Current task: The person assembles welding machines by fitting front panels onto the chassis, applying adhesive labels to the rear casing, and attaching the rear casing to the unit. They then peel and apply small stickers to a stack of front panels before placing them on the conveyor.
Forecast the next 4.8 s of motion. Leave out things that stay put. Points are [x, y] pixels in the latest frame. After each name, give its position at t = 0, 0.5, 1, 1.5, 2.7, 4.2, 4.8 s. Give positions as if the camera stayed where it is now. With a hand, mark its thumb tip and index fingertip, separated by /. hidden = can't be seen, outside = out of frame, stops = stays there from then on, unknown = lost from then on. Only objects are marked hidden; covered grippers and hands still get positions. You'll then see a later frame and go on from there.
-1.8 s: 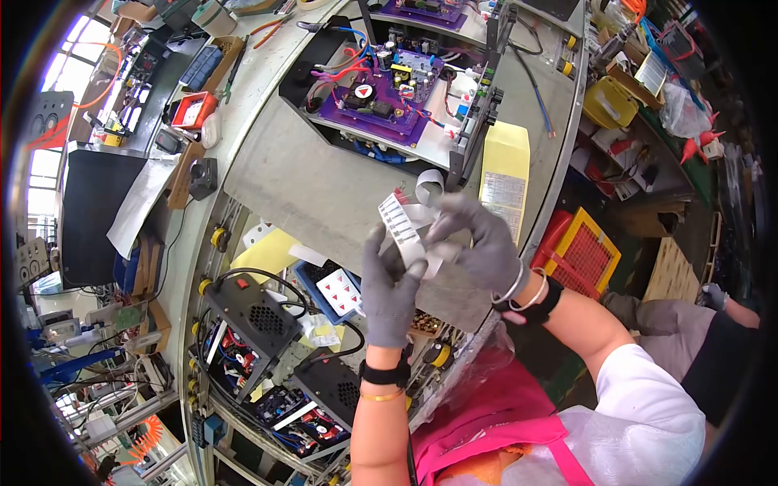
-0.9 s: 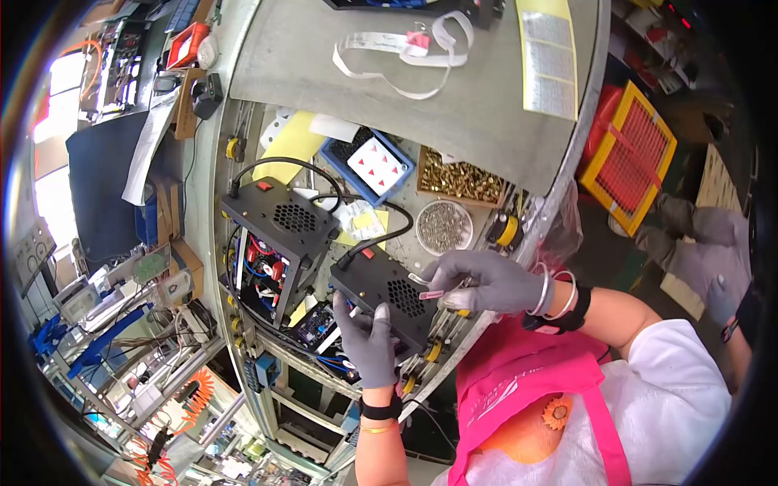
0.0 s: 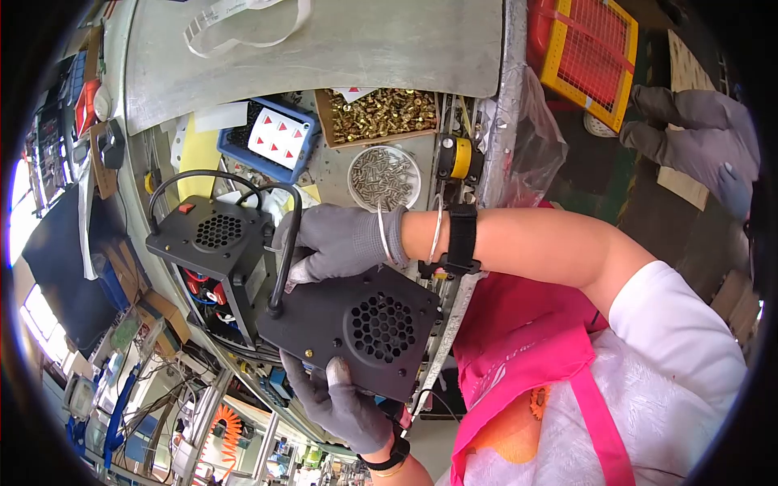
black welding machine with power cord: [350, 330] [352, 325] [350, 322] [318, 306] stops
black welding machine with power cord: [216, 267] [216, 267] [216, 267] [216, 267] [225, 281] stops
left hand: [335, 365]/[292, 344] [338, 359]/[293, 339] [346, 352]/[300, 333] [260, 364]/[239, 325] [160, 303]/[151, 290] [162, 297]/[155, 287] [159, 295]/[150, 285]
right hand: [299, 277]/[287, 248] [297, 278]/[299, 254] [332, 252]/[335, 238] [271, 211]/[242, 182] [136, 253]/[131, 244] [143, 248]/[129, 232] [146, 237]/[161, 220]

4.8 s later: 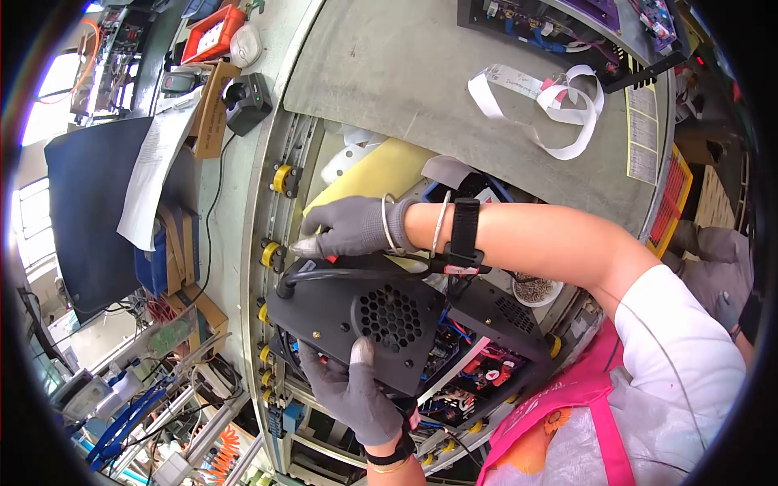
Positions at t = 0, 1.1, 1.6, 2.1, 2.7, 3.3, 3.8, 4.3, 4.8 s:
black welding machine with power cord: [359, 326] [352, 353] [358, 348] stops
small barcode sticker: hidden [306, 342] [308, 334] [303, 337] [296, 330] stops
left hand: [363, 346]/[314, 321] [355, 426]/[308, 385] [356, 425]/[306, 378] [353, 421]/[305, 374] [355, 420]/[303, 369] [352, 416]/[302, 369] stops
right hand: [302, 252]/[313, 236] [342, 326]/[315, 298] [322, 312]/[312, 303] [307, 321]/[304, 291] [316, 329]/[318, 313] [312, 320]/[317, 307] stops

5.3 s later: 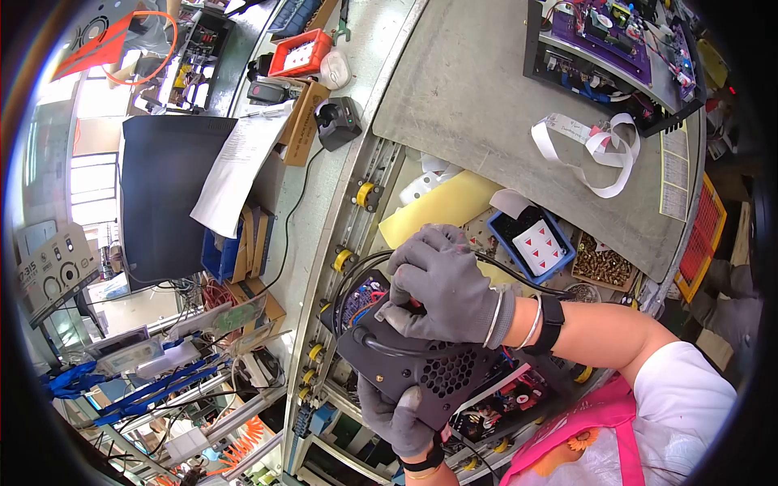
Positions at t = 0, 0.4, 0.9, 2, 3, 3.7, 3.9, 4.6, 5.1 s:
black welding machine with power cord: [518, 391] [518, 391] [518, 391] [518, 391] [518, 391] [518, 391] [503, 395] [600, 474] hidden
black welding machine with power cord: [416, 352] [417, 358] [419, 356] [418, 356] [415, 360] [410, 365] [388, 377] outside hidden
small barcode sticker: [383, 312] [382, 315] [385, 309] [380, 315] [377, 317] [355, 331] [323, 350] outside hidden
left hand: [414, 395]/[372, 356] [414, 398]/[373, 359] [416, 396]/[374, 358] [416, 396]/[376, 361] [414, 399]/[372, 361] [399, 413]/[358, 371] [375, 421]/[337, 382] outside unknown
right hand: [394, 307]/[410, 295] [393, 312]/[408, 300] [400, 310]/[403, 299] [393, 313]/[408, 306] [386, 305]/[398, 273] [501, 275]/[496, 255] [535, 376]/[535, 336] outside unknown

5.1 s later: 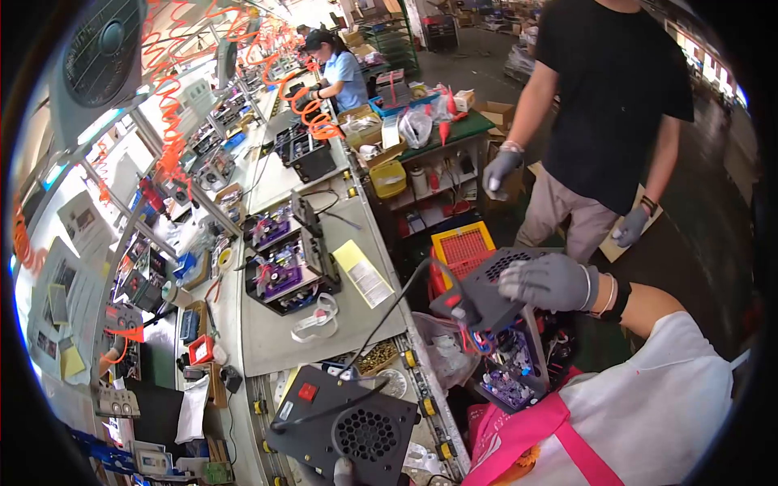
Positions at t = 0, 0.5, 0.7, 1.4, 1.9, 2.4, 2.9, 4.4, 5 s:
black welding machine with power cord: [508, 322] [567, 212] [574, 204] [583, 205] [632, 194] [639, 172] [642, 174] hidden hidden
black welding machine with power cord: [344, 428] [477, 273] [512, 238] [509, 196] [559, 133] [603, 114] [614, 107] hidden hidden
small barcode sticker: [286, 409] [431, 244] [475, 210] hidden hidden hidden [600, 88] hidden hidden
left hand: [345, 465]/[299, 446] [482, 304]/[435, 284] [518, 257]/[475, 244] [537, 206]/[491, 202] [585, 153]/[545, 137] [622, 144]/[587, 125] [638, 139]/[603, 115] [376, 359]/[367, 360] [300, 353]/[293, 360]
right hand: [525, 298]/[505, 289] [582, 203]/[575, 192] [589, 194]/[582, 183] [606, 183]/[597, 173] [646, 151]/[641, 143] [654, 159]/[653, 143] [656, 163]/[651, 155] [414, 286]/[407, 287] [378, 260]/[372, 265]

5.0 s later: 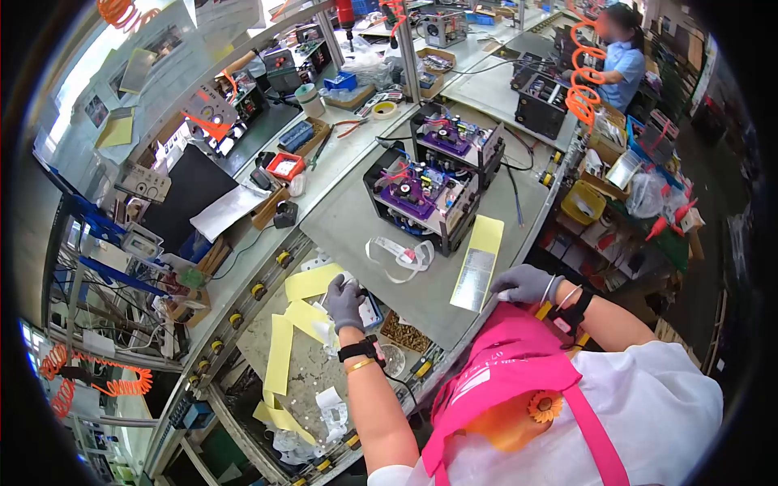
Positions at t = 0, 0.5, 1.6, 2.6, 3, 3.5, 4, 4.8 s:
white barcode label strip: [401, 256] [401, 256] [567, 218] [596, 205] [594, 206] [582, 205] [564, 211] [536, 244]
black handheld scanner: hidden hidden hidden hidden hidden [611, 173] [636, 165] [569, 207]
left hand: [354, 281]/[342, 276] [378, 247]/[351, 243] [568, 230]/[549, 214] [578, 215]/[564, 196] [579, 220]/[564, 204] [572, 218]/[557, 202] [560, 216]/[551, 197] [538, 244]/[517, 228]
right hand: [502, 297]/[493, 290] [485, 264]/[467, 244] [554, 219]/[545, 217] [653, 185]/[649, 181] [609, 171]/[609, 171] [610, 175]/[613, 179] [635, 170]/[631, 166] [569, 230]/[554, 194]

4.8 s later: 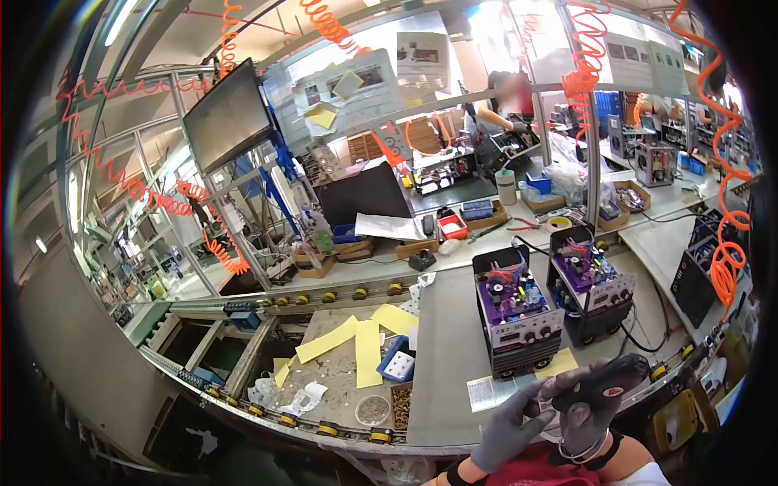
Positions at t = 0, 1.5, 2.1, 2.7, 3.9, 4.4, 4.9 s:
white barcode label strip: [547, 411] [547, 407] [542, 396] [542, 395] [554, 390] [551, 393] [552, 396]
black handheld scanner: [602, 384] [605, 377] [599, 374] [598, 371] [617, 366] [610, 374] [606, 379]
right hand: [575, 412]/[598, 358] [567, 402]/[594, 359] [559, 392]/[585, 357] [557, 391]/[582, 352] [587, 384]/[614, 345] [573, 392]/[603, 353] [563, 396]/[595, 358]

